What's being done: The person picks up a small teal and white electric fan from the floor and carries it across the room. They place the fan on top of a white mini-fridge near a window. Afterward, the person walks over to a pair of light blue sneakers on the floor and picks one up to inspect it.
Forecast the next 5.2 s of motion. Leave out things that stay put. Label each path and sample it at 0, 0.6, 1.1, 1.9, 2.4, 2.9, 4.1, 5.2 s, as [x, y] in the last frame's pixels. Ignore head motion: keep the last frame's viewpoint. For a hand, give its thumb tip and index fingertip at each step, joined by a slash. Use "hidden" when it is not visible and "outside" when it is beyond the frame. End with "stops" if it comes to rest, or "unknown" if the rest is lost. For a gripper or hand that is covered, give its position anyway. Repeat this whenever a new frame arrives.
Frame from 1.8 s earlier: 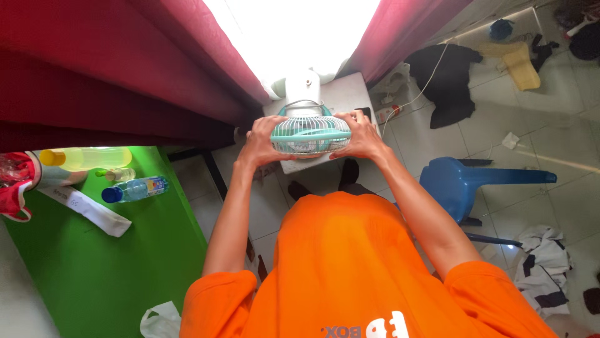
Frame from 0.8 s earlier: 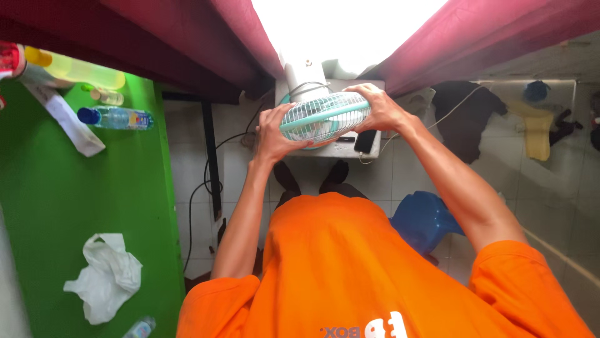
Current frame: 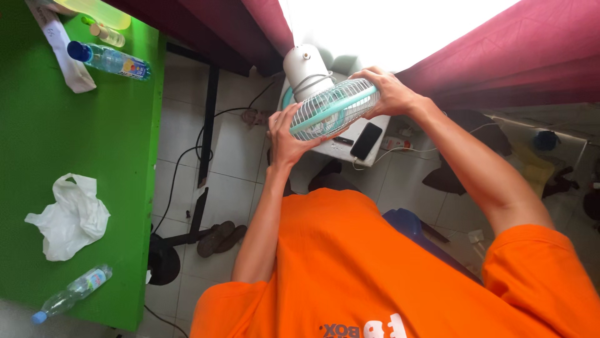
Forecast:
teal and white electric fan: [328, 103] [319, 110] [306, 109] [307, 112] [312, 113] stops
left hand: [322, 139]/[301, 104] [310, 150]/[295, 107] [296, 143]/[283, 97] [273, 142]/[283, 99] [284, 150]/[286, 112] [289, 206]/[299, 188] [325, 304]/[339, 313] [275, 318]/[284, 324]
right hand: [367, 118]/[350, 81] [353, 141]/[346, 94] [318, 158]/[339, 108] [306, 149]/[335, 119] [301, 167]/[326, 150] [295, 199]/[309, 183] [301, 332]/[331, 313] [266, 315]/[270, 318]

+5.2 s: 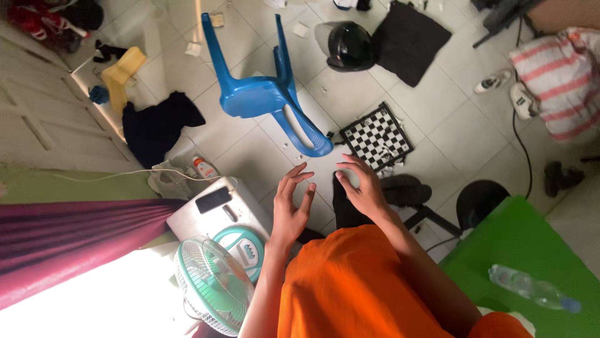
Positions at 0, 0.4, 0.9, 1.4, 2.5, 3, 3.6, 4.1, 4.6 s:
left hand: [312, 187]/[311, 175] [336, 171]/[335, 159] [385, 129]/[383, 118] [419, 93]/[416, 83] [409, 42]/[406, 34] outside outside outside outside
right hand: [339, 174]/[340, 167] [369, 159]/[370, 150] [406, 126]/[410, 114] [449, 103]/[454, 91] [443, 53]/[444, 42] [410, 6]/[408, 2] outside outside outside

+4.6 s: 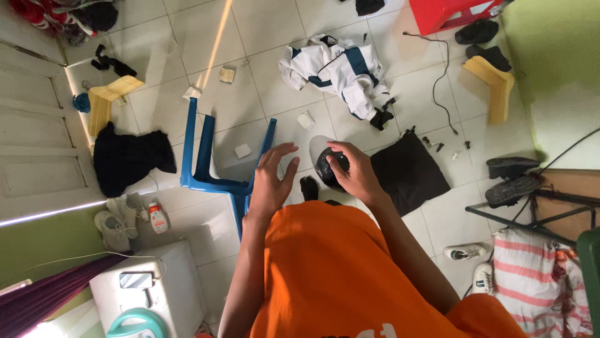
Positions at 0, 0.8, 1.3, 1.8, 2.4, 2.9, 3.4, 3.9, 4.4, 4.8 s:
left hand: [296, 160]/[294, 148] [294, 67]/[293, 53] outside outside outside outside outside outside outside outside
right hand: [328, 158]/[329, 144] [335, 75]/[338, 61] outside outside outside outside outside outside outside outside

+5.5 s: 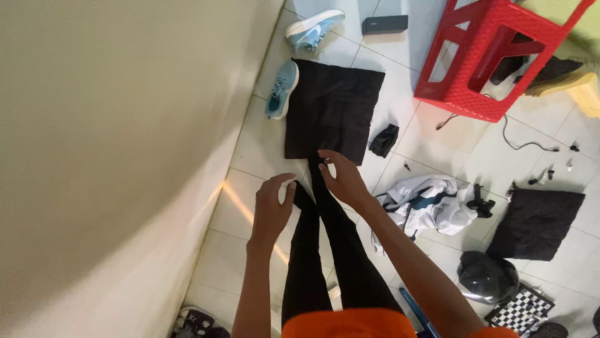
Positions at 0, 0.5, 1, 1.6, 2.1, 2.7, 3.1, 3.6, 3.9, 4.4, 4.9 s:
light blue sneaker: [282, 89] [282, 89] [282, 89] [285, 91] [289, 91] [301, 97] [304, 107] [315, 132] [325, 155] [338, 192] [326, 257]
left hand: [294, 184]/[293, 175] [287, 137]/[287, 134] [280, 123]/[280, 120] [278, 118]/[273, 114] [282, 116]/[276, 114] [295, 122]/[284, 113] [297, 138]/[289, 127] [304, 176]/[295, 156] [314, 206]/[302, 182] [352, 273]/[317, 235] outside/[311, 320]
right hand: [321, 166]/[321, 152] [302, 136]/[304, 127] [290, 117]/[294, 113] [279, 112]/[295, 106] [288, 112]/[294, 103] [302, 124]/[307, 111] [309, 138]/[316, 125] [322, 171]/[331, 145] [333, 200]/[339, 170] [357, 248]/[358, 203] [357, 313]/[346, 266]

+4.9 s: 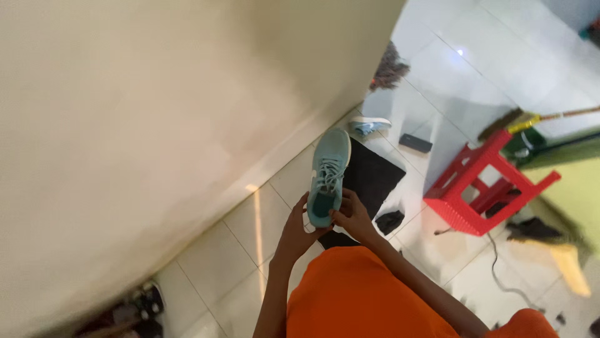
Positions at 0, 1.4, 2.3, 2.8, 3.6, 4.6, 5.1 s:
light blue sneaker: [329, 176] [225, 277] [234, 305] outside outside outside outside
left hand: [332, 229]/[308, 193] [283, 292]/[237, 310] [275, 295]/[258, 323] outside outside outside outside
right hand: [332, 211]/[336, 190] [269, 271]/[251, 256] [270, 288]/[253, 278] outside/[236, 319] outside outside outside

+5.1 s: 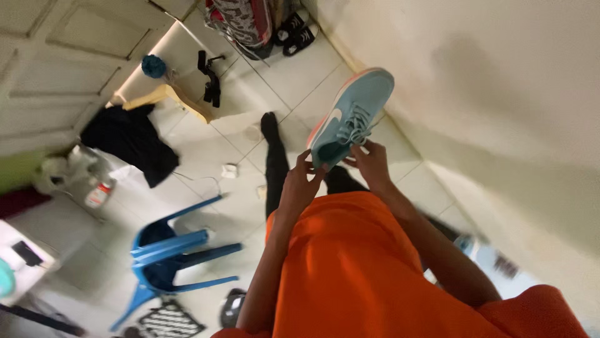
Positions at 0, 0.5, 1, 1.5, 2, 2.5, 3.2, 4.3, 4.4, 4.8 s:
light blue sneaker: [351, 117] [322, 96] [317, 82] [314, 73] [309, 72] [309, 72] [312, 67] [314, 58] stops
left hand: [324, 168]/[309, 152] [286, 130]/[276, 116] [287, 108]/[278, 100] [294, 100]/[283, 97] [290, 95]/[284, 103] [292, 89]/[288, 96] [297, 81]/[296, 87] [299, 74]/[296, 79] [299, 74]/[296, 80] [302, 78]/[296, 82]
right hand: [353, 144]/[346, 145] [315, 121]/[311, 125] [314, 104]/[310, 108] [315, 93]/[312, 100] [309, 93]/[308, 93] [311, 87]/[308, 89] [315, 81]/[313, 83] [314, 67]/[313, 71] [314, 64]/[311, 68] [309, 68]/[311, 69]

